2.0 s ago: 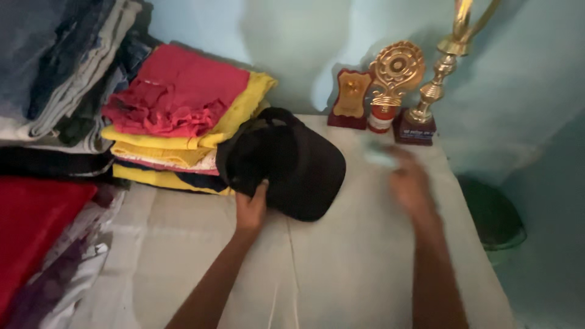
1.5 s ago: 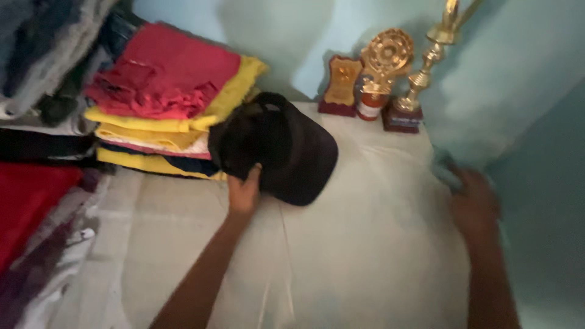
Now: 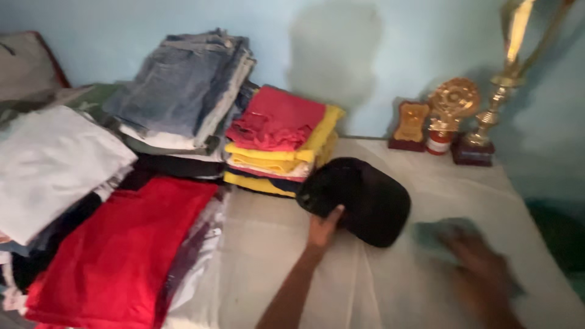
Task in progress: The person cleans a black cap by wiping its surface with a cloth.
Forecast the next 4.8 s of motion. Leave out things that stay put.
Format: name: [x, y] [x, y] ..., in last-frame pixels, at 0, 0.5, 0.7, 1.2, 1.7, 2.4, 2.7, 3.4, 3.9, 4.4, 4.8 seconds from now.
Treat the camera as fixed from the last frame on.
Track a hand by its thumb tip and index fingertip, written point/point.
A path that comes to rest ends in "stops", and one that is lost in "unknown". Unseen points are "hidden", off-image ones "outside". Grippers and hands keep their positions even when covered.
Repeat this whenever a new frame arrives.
teal cleaning cloth: [457, 247] [541, 249] [456, 252] [537, 231] [560, 232] [506, 218] [453, 210] [488, 209] [464, 240] [500, 265] outside
left hand: [340, 208]/[340, 201] [346, 211]/[344, 202] [347, 211]/[344, 200] [348, 211]/[341, 197] [346, 209]/[341, 200] [342, 214]/[340, 207] [344, 213]/[337, 214] [342, 213]/[338, 213] [347, 213]/[343, 217] [346, 212]/[338, 207] [349, 212]/[342, 206]
right hand: [463, 273]/[454, 242] [523, 279]/[526, 247] [466, 275]/[460, 244] [536, 253]/[530, 230] [527, 243]/[523, 220] [486, 219]/[492, 204] [446, 217]/[441, 197] [471, 216]/[467, 198] [475, 256]/[459, 225] [527, 301]/[514, 264] outside

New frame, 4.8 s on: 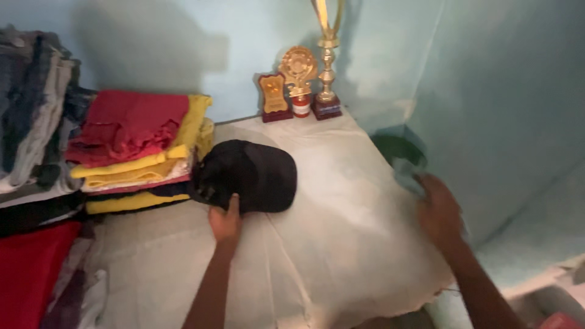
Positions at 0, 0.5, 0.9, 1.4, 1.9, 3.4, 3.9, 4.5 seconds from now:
black baseball cap: [245, 176] [243, 177] [245, 178] [250, 174] [267, 192] [233, 125] [230, 126] [229, 130]
teal cleaning cloth: [416, 183] [433, 208] [413, 213] [368, 229] [368, 229] [368, 229] [368, 229] [350, 248]
left hand: [236, 193]/[229, 190] [235, 193]/[228, 188] [244, 197]/[229, 188] [249, 192]/[224, 172] [232, 206]/[239, 209] [238, 156]/[211, 143] [235, 155]/[214, 146] [316, 212]/[309, 201]
right hand: [423, 201]/[414, 178] [443, 239]/[428, 208] [427, 247]/[410, 214] [284, 242]/[288, 195] [290, 208]/[294, 193] [253, 150]/[258, 146] [251, 157]/[264, 143] [284, 133]/[282, 136]

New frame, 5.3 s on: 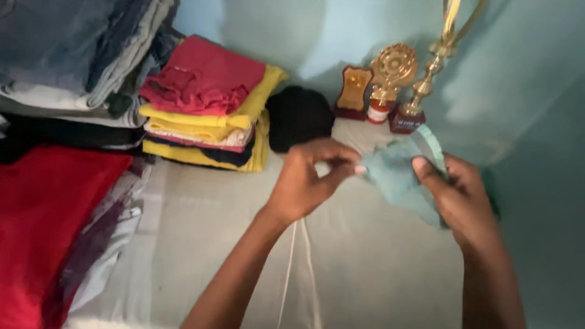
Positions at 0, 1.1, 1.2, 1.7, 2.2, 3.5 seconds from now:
teal cleaning cloth: [407, 175] [319, 208] [328, 213] [310, 211] [428, 175] [188, 252]
left hand: [358, 164]/[354, 157] [277, 177]/[281, 169] [280, 181]/[285, 171] [275, 194]/[278, 190] [262, 203]/[262, 201] [154, 283]/[147, 262]
right hand: [412, 161]/[408, 167] [331, 236]/[324, 220] [337, 238]/[325, 229] [320, 232]/[297, 216] [422, 184]/[416, 165] [160, 282]/[168, 261]

